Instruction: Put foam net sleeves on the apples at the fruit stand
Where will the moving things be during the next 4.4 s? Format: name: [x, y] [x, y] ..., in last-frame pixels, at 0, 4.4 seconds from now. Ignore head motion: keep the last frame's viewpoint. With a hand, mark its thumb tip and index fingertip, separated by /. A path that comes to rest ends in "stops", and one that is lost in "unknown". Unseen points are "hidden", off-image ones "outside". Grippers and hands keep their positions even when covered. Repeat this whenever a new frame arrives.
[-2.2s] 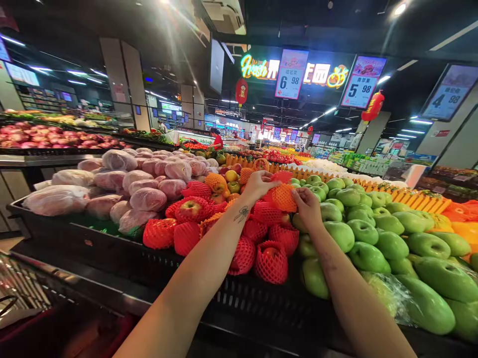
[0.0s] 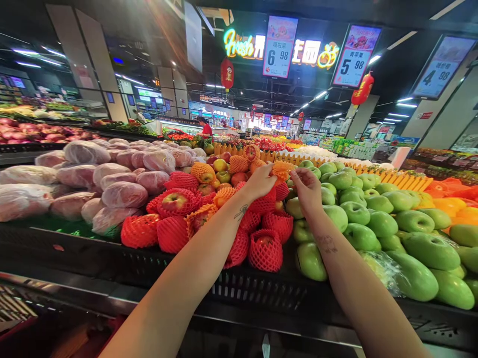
red-yellow apple: [279, 173] [255, 161]
orange foam net sleeve: [283, 171] [278, 195]
left hand: [274, 176]/[284, 173] [246, 150]/[255, 153]
right hand: [290, 171]/[293, 173] [266, 196]/[277, 201]

